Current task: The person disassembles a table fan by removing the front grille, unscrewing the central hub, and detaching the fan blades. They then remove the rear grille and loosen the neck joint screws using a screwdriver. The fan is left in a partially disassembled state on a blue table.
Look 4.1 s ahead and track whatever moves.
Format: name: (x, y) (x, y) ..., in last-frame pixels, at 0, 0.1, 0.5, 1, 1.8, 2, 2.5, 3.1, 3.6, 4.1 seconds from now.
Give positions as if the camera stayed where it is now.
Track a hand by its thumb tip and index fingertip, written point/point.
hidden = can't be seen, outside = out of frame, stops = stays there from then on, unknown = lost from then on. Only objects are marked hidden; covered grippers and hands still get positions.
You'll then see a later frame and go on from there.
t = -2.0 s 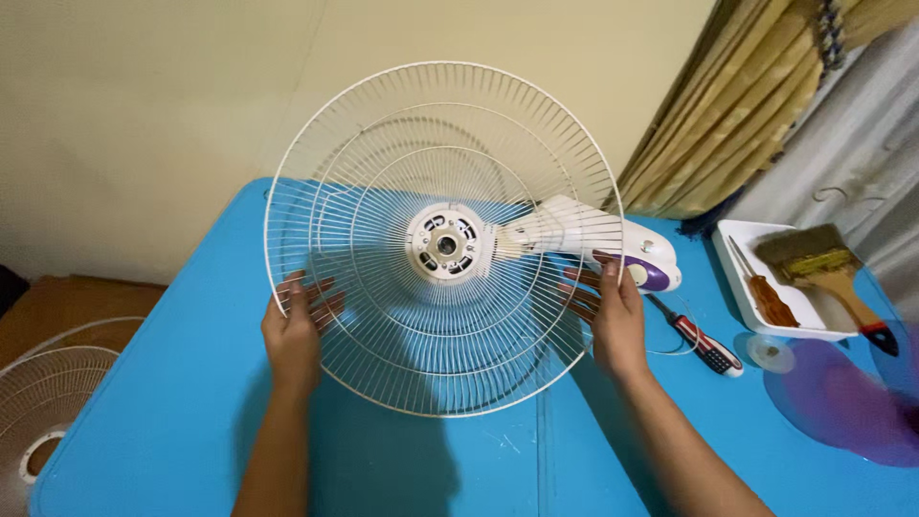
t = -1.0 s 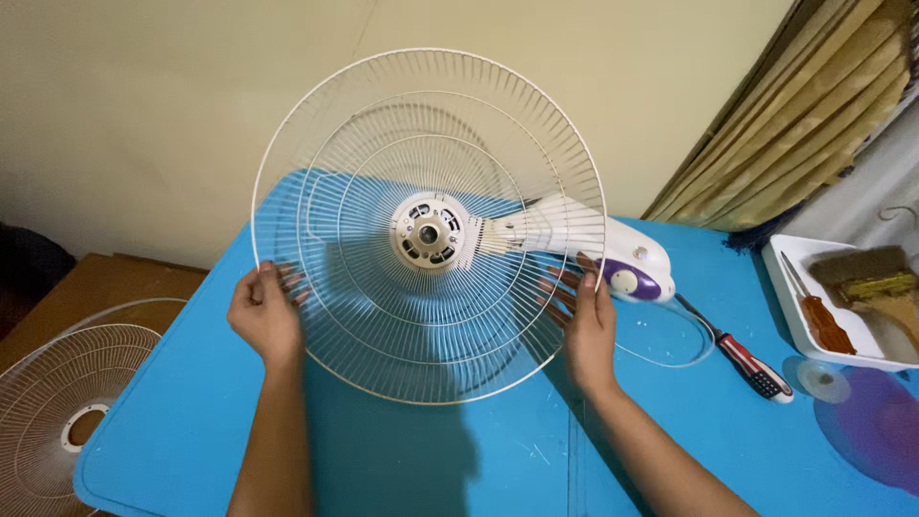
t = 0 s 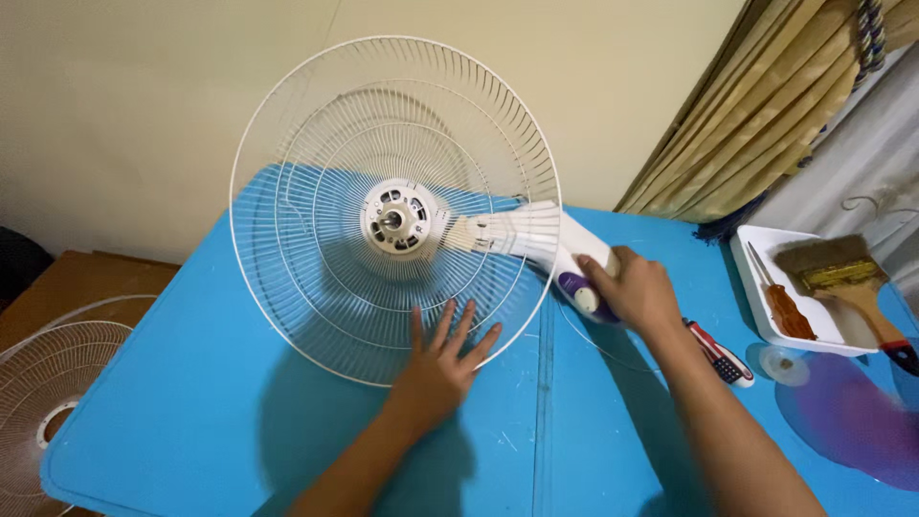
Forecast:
white table fan with wire rear grille: (438, 230) (435, 235) (423, 242) (417, 247) (419, 251) (428, 256) (438, 259) stops
screwdriver with stars-and-stripes handle: (704, 340) (704, 340) (704, 340) (704, 340) (704, 340) (704, 340) (704, 340) (704, 340) (679, 337) (663, 312)
left hand: (483, 369)/(499, 327) (465, 373)/(481, 333) (412, 390)/(413, 324) (386, 385)/(377, 308) (451, 329)/(449, 297) (451, 338)/(454, 309) (445, 338)/(446, 309) (437, 353)/(425, 337) (547, 380)/(545, 351) (541, 369)/(544, 357)
right hand: (580, 262)/(609, 266) (576, 277)/(606, 276) (554, 330)/(572, 291) (533, 344)/(547, 326) (498, 280)/(516, 273) (506, 290)/(528, 283) (521, 308)/(532, 295) (555, 321)/(572, 289) (687, 372)/(708, 352) (721, 309)/(706, 317)

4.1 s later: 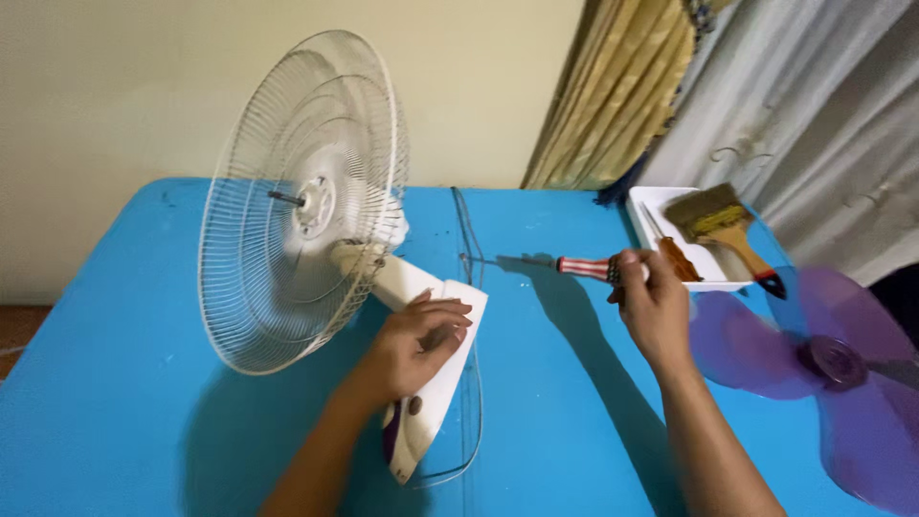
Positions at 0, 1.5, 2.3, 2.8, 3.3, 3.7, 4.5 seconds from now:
screwdriver with stars-and-stripes handle: (574, 267) (390, 225) (400, 220) (405, 217) (401, 221) (404, 220) (396, 219)
left hand: (463, 339)/(467, 327) (452, 369)/(463, 346) (388, 297)/(358, 255) (379, 303)/(379, 269) (377, 310)/(379, 283) (380, 316)/(376, 281) (404, 317)/(395, 334)
right hand: (625, 256)/(615, 266) (418, 190)/(439, 185) (423, 164)/(447, 187) (425, 167)/(447, 179) (421, 176)/(437, 178) (430, 177)/(451, 167) (427, 174)/(440, 172)

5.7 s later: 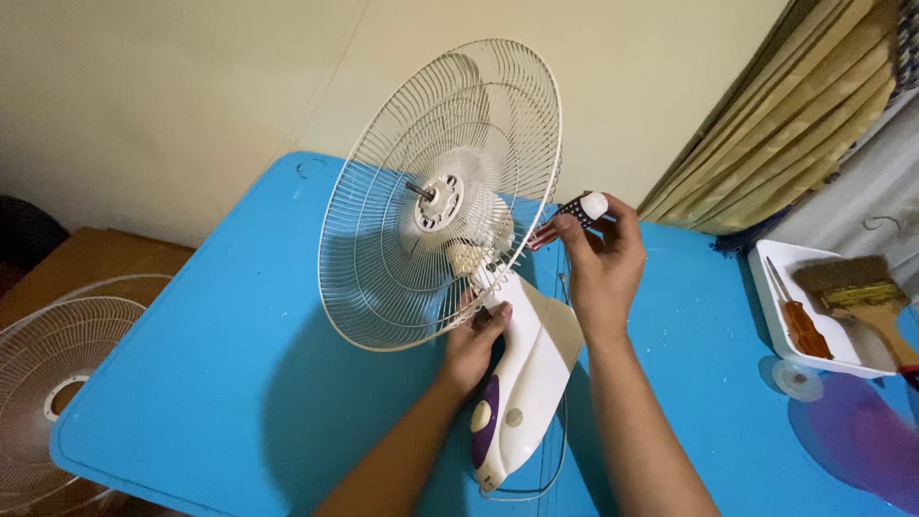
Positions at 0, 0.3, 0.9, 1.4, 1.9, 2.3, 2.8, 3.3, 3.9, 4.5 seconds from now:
right hand: (564, 217)/(589, 198) (572, 214)/(604, 189) (558, 217)/(586, 188) (554, 218)/(594, 189) (546, 222)/(585, 189) (565, 216)/(598, 177) (564, 218)/(603, 185) stops

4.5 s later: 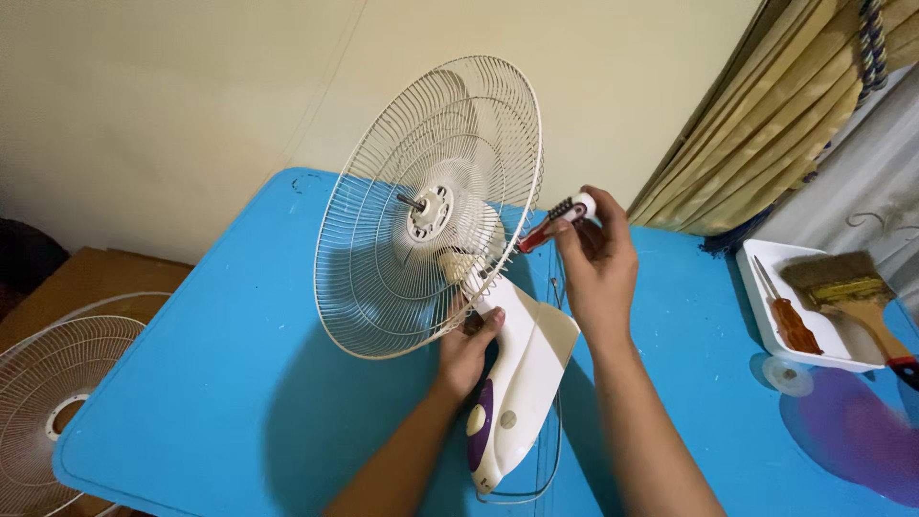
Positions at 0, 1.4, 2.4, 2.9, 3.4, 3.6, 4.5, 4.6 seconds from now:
right hand: (557, 223)/(587, 190) (536, 222)/(577, 190) (563, 207)/(584, 183) (566, 207)/(591, 186) (565, 207)/(586, 187) (572, 209)/(591, 180) (559, 212)/(587, 186) (559, 212)/(586, 183)

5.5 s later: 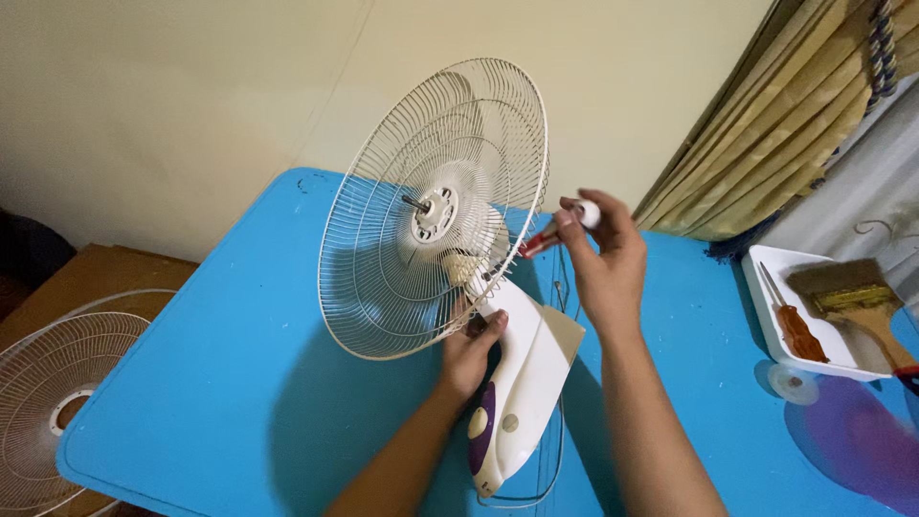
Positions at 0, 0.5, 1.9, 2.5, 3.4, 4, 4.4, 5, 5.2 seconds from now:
right hand: (560, 218)/(580, 193) (561, 220)/(592, 184) (557, 221)/(584, 186) (565, 220)/(588, 195) (561, 224)/(603, 191) (560, 225)/(597, 187) stops

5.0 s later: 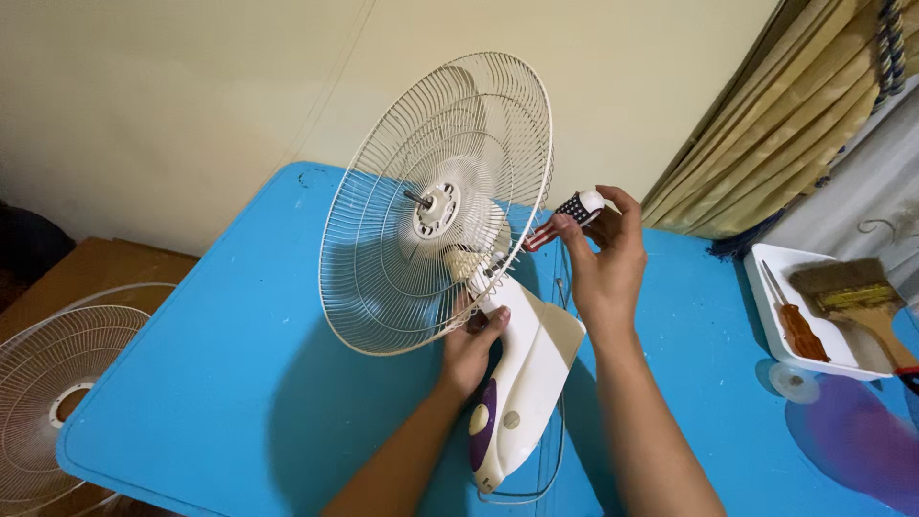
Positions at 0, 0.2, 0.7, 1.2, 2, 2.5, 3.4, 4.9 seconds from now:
screwdriver with stars-and-stripes handle: (543, 236) (545, 234) (559, 225) (627, 246) (661, 332) (638, 325) stops
small metal bolt: hidden hidden hidden (485, 271) (485, 271) (485, 271) (489, 272) (612, 353)
left hand: (505, 316)/(492, 287) (506, 315)/(492, 289) (503, 313)/(489, 284) (502, 311)/(490, 284) (498, 307)/(490, 288) (500, 307)/(490, 285) (499, 310)/(490, 281) (602, 361)/(605, 340)
right hand: (559, 218)/(598, 193) (567, 215)/(599, 188) (588, 207)/(621, 184) (667, 231)/(705, 222) (694, 343)/(730, 343) (635, 346)/(652, 331) (494, 277)/(494, 260) (636, 365)/(627, 348)

